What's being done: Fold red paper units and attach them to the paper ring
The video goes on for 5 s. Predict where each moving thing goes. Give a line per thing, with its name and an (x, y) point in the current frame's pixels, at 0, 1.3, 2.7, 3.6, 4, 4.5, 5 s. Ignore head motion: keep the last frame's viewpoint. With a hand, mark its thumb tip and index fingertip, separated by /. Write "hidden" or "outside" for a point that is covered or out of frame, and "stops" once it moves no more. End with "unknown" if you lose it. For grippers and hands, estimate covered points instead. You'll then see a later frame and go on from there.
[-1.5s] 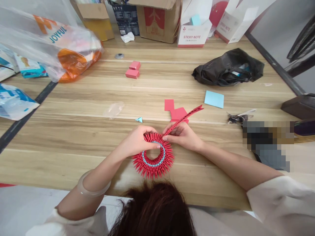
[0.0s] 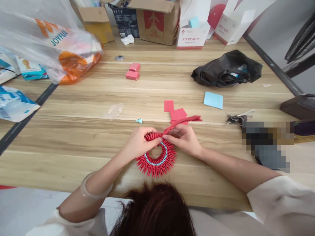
strip of stacked red paper units: (180, 121) (179, 123) (182, 124) (195, 116) (194, 114) (203, 125) (203, 124)
left hand: (163, 140)/(160, 142) (163, 140)/(162, 141) (162, 139)/(161, 142) (162, 138)/(164, 135) (162, 137)/(162, 137) (162, 139)/(161, 140) (163, 138)/(161, 140)
right hand: (164, 138)/(163, 133) (164, 139)/(162, 134) (164, 140)/(162, 136) (167, 130)/(167, 126) (168, 130)/(167, 125) (168, 134)/(165, 130) (169, 131)/(167, 127)

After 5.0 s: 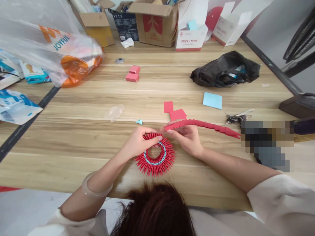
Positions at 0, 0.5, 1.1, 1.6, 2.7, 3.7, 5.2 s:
red and blue origami ring: (155, 154) (158, 147) (156, 152) (156, 153) (156, 156) stops
strip of stacked red paper units: (202, 124) (197, 116) (191, 116) (185, 113) (183, 114) (182, 118) (187, 127)
left hand: (163, 139)/(161, 141) (161, 136)/(162, 130) (161, 136)/(161, 135) (161, 138)/(162, 137) (162, 142)/(162, 142) (161, 142)/(160, 145) (162, 141)/(160, 142)
right hand: (168, 131)/(166, 127) (169, 127)/(169, 122) (168, 128)/(167, 125) (167, 130)/(165, 124) (165, 135)/(164, 130) (163, 139)/(162, 133) (164, 139)/(162, 134)

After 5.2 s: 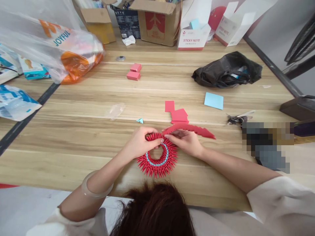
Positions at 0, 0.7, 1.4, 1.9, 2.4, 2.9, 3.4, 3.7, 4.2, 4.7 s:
strip of stacked red paper units: (188, 127) (195, 119) (189, 114) (190, 116) (187, 114) (182, 115) (179, 116) (177, 116) (178, 115) (180, 117)
left hand: (163, 140)/(161, 141) (163, 135)/(160, 136) (163, 135)/(162, 136) (163, 136)/(161, 136) (162, 138)/(161, 138) (163, 142)/(160, 143) (163, 144)/(159, 148) stops
right hand: (165, 138)/(163, 134) (169, 128)/(170, 122) (171, 127)/(169, 122) (169, 129)/(169, 124) (168, 130)/(168, 126) (166, 134)/(166, 131) (165, 137)/(164, 132) stops

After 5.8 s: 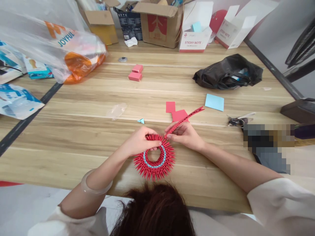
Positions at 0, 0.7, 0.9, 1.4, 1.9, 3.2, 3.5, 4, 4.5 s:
red and blue origami ring: (154, 156) (154, 157) (154, 157) (155, 156) (157, 155) (158, 153) (158, 149) (157, 150) (157, 152)
strip of stacked red paper units: (184, 119) (178, 117) (177, 118) (180, 120) (178, 127) (190, 115) (191, 118) (185, 117) (184, 117)
left hand: (163, 144)/(160, 147) (163, 145)/(160, 147) (163, 144)/(160, 147) (164, 146)/(161, 145) (163, 145)/(162, 143) (165, 138)/(165, 137) (164, 135)/(164, 134) (164, 137)/(162, 137) (164, 138)/(162, 138)
right hand: (166, 138)/(166, 133) (165, 139)/(165, 135) (165, 139)/(165, 135) (165, 139)/(164, 135) (165, 139)/(165, 137) (170, 128)/(171, 124) (171, 129)/(170, 125) (170, 131)/(169, 127) (168, 133)/(168, 130)

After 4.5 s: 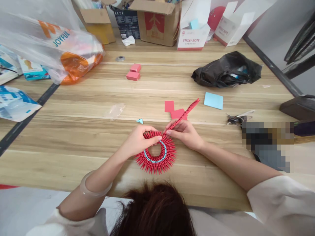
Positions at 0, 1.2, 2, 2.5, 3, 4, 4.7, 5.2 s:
strip of stacked red paper units: (182, 116) (183, 122) (177, 118) (175, 120) (176, 120) (175, 118) (181, 124) (180, 124)
left hand: (163, 138)/(160, 138) (161, 138)/(158, 140) (161, 141)/(159, 144) (160, 141)/(160, 144) (160, 141)/(159, 143) (160, 143)/(158, 143) stops
right hand: (166, 133)/(167, 130) (165, 134)/(166, 132) (164, 138)/(163, 129) (164, 139)/(161, 131) (164, 139)/(162, 133) (164, 139)/(162, 137) (165, 142)/(165, 138) (165, 139)/(164, 135)

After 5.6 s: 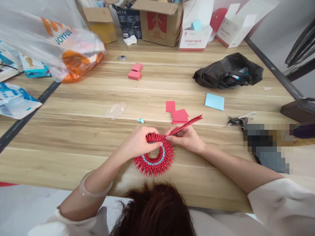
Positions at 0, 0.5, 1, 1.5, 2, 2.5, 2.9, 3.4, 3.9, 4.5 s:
strip of stacked red paper units: (184, 126) (187, 131) (190, 134) (189, 130) (190, 132) (184, 124) (187, 125) (184, 128) (182, 136) (178, 126)

